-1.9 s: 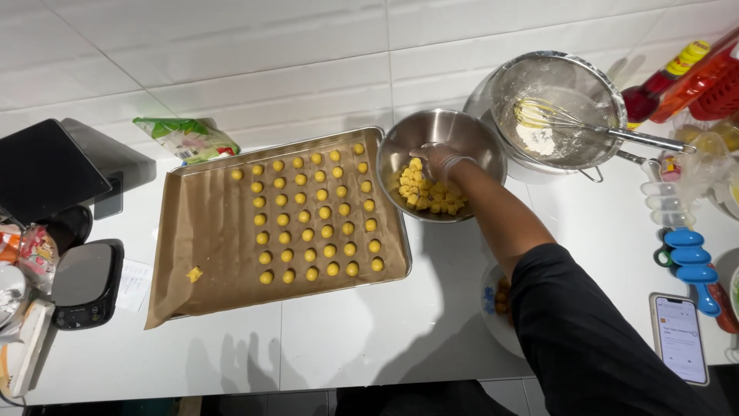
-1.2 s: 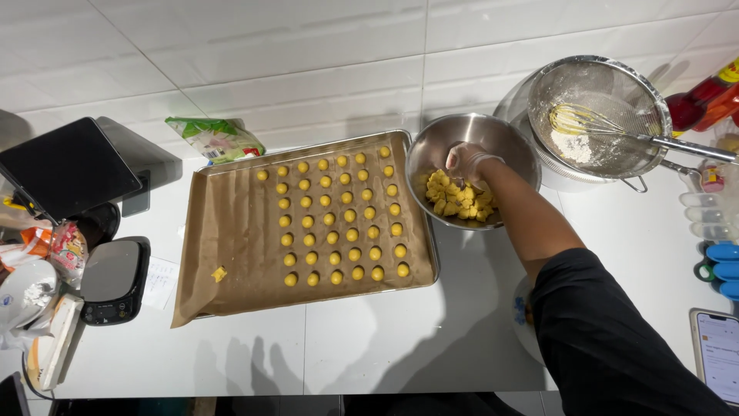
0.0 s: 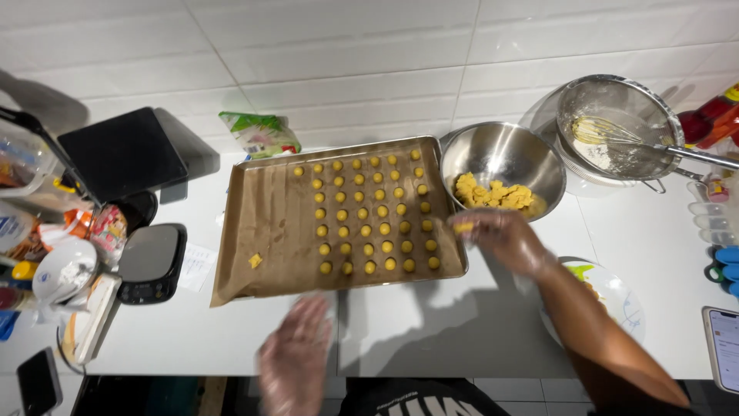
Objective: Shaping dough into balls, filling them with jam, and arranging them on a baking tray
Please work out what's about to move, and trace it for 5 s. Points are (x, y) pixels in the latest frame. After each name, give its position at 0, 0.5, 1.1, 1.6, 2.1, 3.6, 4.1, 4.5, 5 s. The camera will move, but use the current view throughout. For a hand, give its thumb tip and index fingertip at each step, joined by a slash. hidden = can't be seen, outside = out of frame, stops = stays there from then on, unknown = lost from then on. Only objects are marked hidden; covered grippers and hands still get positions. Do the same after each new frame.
yellow dough portion: (464, 228) (455, 283) (439, 375) (346, 373) (340, 356) (312, 374) (308, 373) (321, 379) (316, 379)
small yellow dough scrap: hidden hidden hidden hidden hidden (348, 332) (335, 332) (341, 346) (341, 354)
left hand: (273, 332)/(307, 298) (498, 306)/(513, 296) (438, 309)/(467, 298) (342, 317)/(385, 298) (315, 323)/(359, 314) (300, 305)/(369, 309) (297, 314)/(357, 303) (305, 322)/(363, 319) (304, 329)/(362, 330)
right hand: (470, 236)/(453, 223) (493, 348)/(482, 333) (451, 374)/(438, 357) (364, 375)/(352, 375) (356, 358)/(351, 350) (321, 369)/(294, 366) (308, 375)/(323, 342) (330, 361)/(329, 342) (319, 371)/(328, 339)

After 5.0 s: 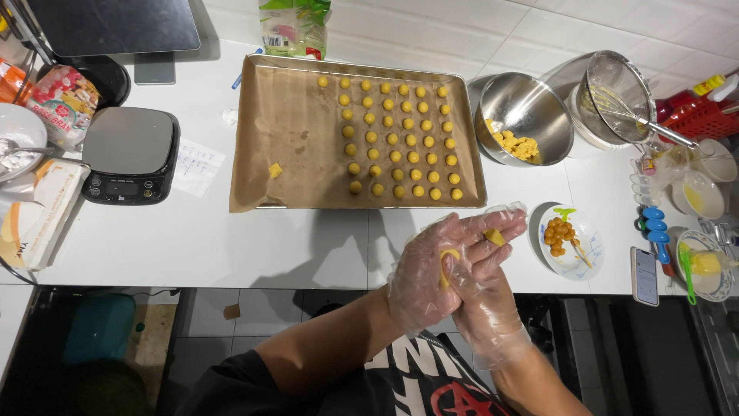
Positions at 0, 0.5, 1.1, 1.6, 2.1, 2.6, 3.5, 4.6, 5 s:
yellow dough portion: (447, 266) (440, 268) (440, 273) (475, 274) (503, 265) (509, 264) (494, 261) (495, 257) (496, 252)
small yellow dough scrap: (494, 237) (485, 239) (480, 242) (520, 243) (527, 240) (521, 233) (501, 228) (501, 224) (504, 221)
small wooden spoon: (582, 254) (582, 254) (582, 254) (582, 254) (582, 254) (561, 254) (560, 255) hidden hidden
left hand: (456, 213)/(511, 217) (439, 216)/(500, 219) (430, 219)/(494, 221) (469, 217)/(532, 223) (500, 220)/(526, 224) (509, 223)/(510, 218) (483, 224)/(493, 215) (482, 221)/(493, 210) (483, 216)/(496, 207)
right hand: (448, 259)/(442, 234) (445, 254)/(440, 236) (429, 279)/(427, 252) (471, 267)/(463, 248) (583, 267)/(589, 255) (567, 264)/(566, 266) (568, 265)/(567, 260) (544, 255)/(535, 252) (552, 253)/(549, 257)

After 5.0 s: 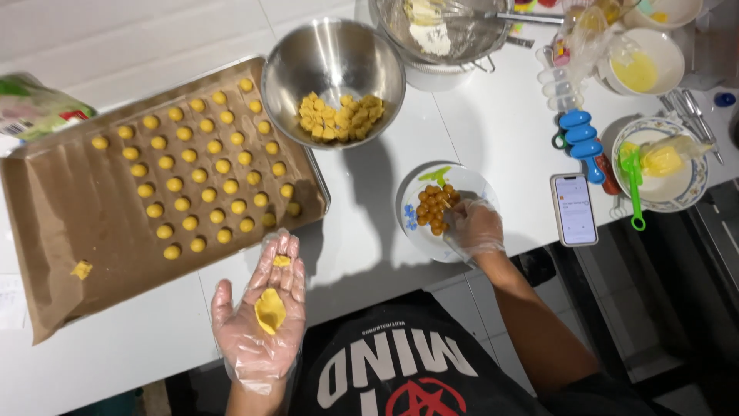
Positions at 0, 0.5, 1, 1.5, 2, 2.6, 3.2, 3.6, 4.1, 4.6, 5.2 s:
yellow dough portion: (270, 311) (308, 283) (354, 279) (347, 279) (338, 279) (350, 307) (279, 318) (196, 337) (118, 367) (81, 378) (80, 375)
small yellow dough scrap: (282, 261) (324, 237) (380, 224) (369, 224) (358, 224) hidden hidden (227, 327) hidden hidden hidden
small wooden spoon: hidden (438, 217) (384, 269) (425, 238) (460, 211) hidden hidden (445, 227) stops
orange jam ball: hidden (425, 212) (363, 276) (351, 274) (339, 273) (354, 302) (281, 312) (196, 332) (119, 360) (90, 373) hidden
left hand: (227, 281)/(274, 242) (265, 250)/(320, 216) (308, 229)/(384, 195) (299, 229)/(370, 194) (290, 232)/(356, 197) (303, 249)/(363, 223) (228, 274)/(282, 240) (124, 295)/(209, 238) (57, 322)/(136, 262) (9, 331)/(127, 268) outside/(109, 254)
right hand: (451, 216)/(452, 221) (447, 225)/(440, 223) (415, 275)/(391, 264) (413, 271)/(363, 272) (482, 232)/(458, 195) (403, 253)/(371, 250) (357, 284)/(349, 264) (234, 335)/(221, 298) (133, 366)/(110, 359) (100, 383)/(77, 378) (114, 367)/(126, 317)

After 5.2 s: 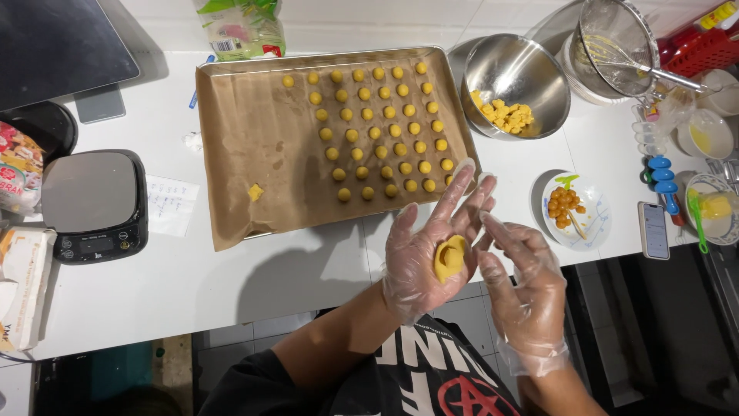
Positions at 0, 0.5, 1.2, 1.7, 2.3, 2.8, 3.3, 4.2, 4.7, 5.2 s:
left hand: (416, 206)/(472, 168) (432, 227)/(438, 190) (449, 254)/(442, 234) (454, 255)/(441, 239) (448, 248)/(449, 240) (452, 249)/(456, 243) (452, 254)/(455, 247) (449, 248)/(447, 237) (453, 245)/(456, 241) (456, 247)/(463, 244)
right hand: (483, 255)/(490, 219) (454, 262)/(454, 244) (465, 245)/(453, 230) (460, 257)/(446, 239) (474, 262)/(464, 243) (458, 264)/(463, 249) (462, 255)/(466, 242) (456, 270)/(458, 272) (487, 262)/(482, 260) (471, 270)/(478, 254)

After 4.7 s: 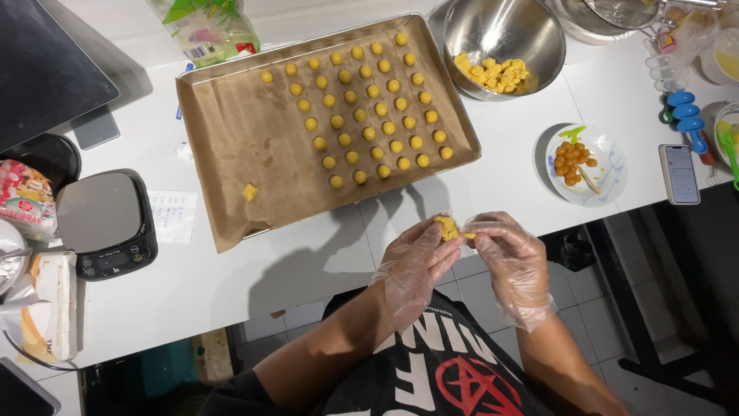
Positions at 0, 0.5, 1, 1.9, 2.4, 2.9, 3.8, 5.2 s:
left hand: (441, 221)/(447, 216) (443, 222)/(454, 218) (452, 238)/(448, 209) (449, 238)/(445, 217) (445, 229)/(449, 216) (446, 238)/(441, 214) (446, 241)/(446, 221) (478, 219)/(485, 213)
right hand: (475, 234)/(469, 233) (460, 244)/(465, 227) (454, 244)/(469, 226) (449, 238)/(452, 235) (453, 242)/(466, 233) (466, 255)/(476, 254) (465, 264)/(476, 228) (563, 188)/(583, 215)

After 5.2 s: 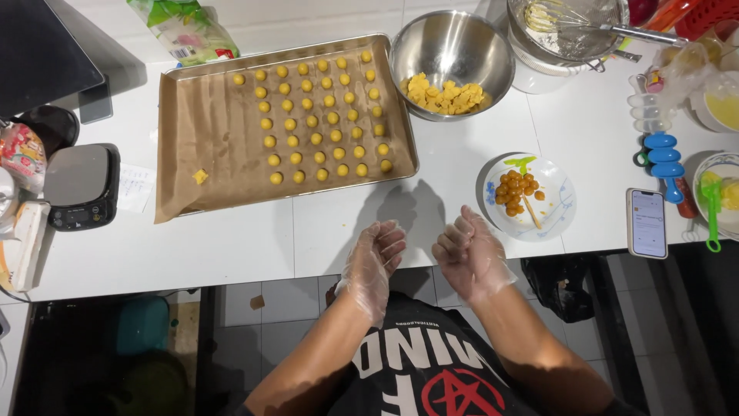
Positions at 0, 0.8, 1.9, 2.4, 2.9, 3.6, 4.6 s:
left hand: (377, 226)/(395, 223) (394, 194)/(432, 185) (346, 193)/(426, 165) (296, 203)/(390, 170) (166, 207)/(241, 178) (76, 251)/(91, 178) (81, 168)/(147, 150)
right hand: (464, 208)/(474, 237) (519, 255)/(468, 194) (410, 307)/(372, 209) (350, 331)/(292, 233) (174, 304)/(169, 213) (82, 276)/(110, 192) (61, 258)/(76, 173)

